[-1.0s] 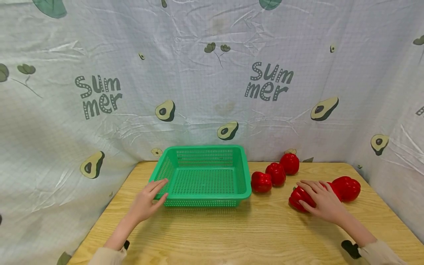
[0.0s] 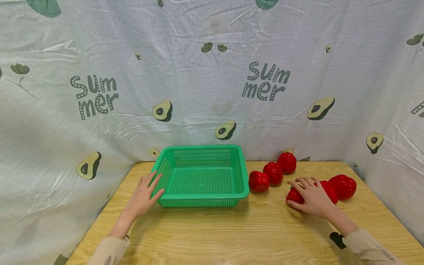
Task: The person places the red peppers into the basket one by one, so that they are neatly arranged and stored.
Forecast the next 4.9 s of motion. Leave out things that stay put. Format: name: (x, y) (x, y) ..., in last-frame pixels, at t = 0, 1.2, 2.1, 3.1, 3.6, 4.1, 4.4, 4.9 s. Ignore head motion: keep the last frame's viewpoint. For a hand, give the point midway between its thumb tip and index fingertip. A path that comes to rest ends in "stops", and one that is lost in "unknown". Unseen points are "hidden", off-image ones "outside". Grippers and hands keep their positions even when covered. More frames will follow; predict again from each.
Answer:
red bell pepper: (299, 198) (298, 197) (287, 197) (274, 187) (265, 174) (256, 165) (249, 161) (237, 158)
right hand: (285, 192) (287, 196) (278, 198) (264, 187) (254, 175) (247, 165) (238, 161) (226, 157)

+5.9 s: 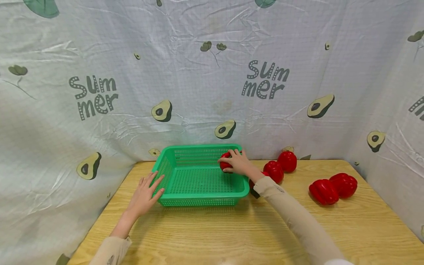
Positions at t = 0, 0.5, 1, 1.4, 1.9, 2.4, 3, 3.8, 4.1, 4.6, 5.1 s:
right hand: (217, 166) (217, 167) (219, 169) (219, 165) (220, 162) (223, 161) (229, 165) (245, 168) (249, 172) (250, 176) (255, 185)

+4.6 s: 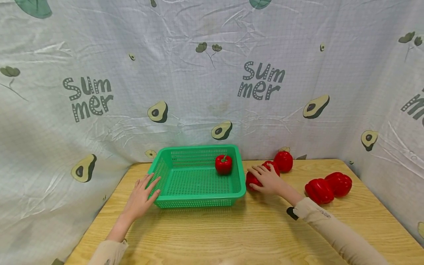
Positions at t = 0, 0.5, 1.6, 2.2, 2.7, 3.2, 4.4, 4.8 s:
red bell pepper: (256, 181) (258, 185) (265, 190) (264, 190) (264, 188) (262, 183) (251, 163) (244, 159)
right hand: (246, 177) (251, 186) (255, 194) (256, 192) (256, 189) (254, 183) (241, 163) (234, 159)

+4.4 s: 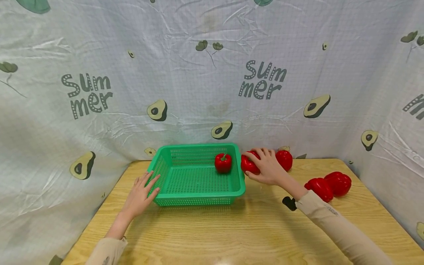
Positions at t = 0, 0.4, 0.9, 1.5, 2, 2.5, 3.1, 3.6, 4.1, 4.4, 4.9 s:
red bell pepper: (252, 163) (245, 158) (235, 158) (229, 164) (227, 167) (225, 169) (225, 173) stops
right hand: (242, 163) (234, 158) (224, 158) (219, 163) (217, 167) (215, 168) (215, 173) (216, 172) (217, 172) (218, 171) (227, 174)

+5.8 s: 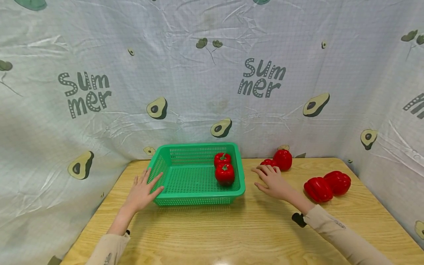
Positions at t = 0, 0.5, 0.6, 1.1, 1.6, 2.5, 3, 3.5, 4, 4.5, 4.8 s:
red bell pepper: (269, 169) (269, 169) (269, 169) (269, 169) (268, 171) (273, 176) (276, 177) (276, 176) (271, 171) (263, 166) (256, 160)
right hand: (250, 177) (260, 171) (261, 169) (256, 166) (258, 171) (263, 176) (266, 178) (266, 177) (261, 172) (255, 167) (252, 162)

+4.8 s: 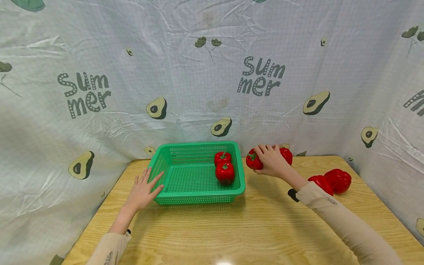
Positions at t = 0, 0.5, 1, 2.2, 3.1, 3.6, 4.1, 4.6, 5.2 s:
red bell pepper: (256, 159) (247, 153) (232, 149) (209, 140) (202, 150) (203, 154) (205, 157) stops
right hand: (252, 160) (241, 152) (227, 149) (204, 137) (195, 148) (197, 152) stops

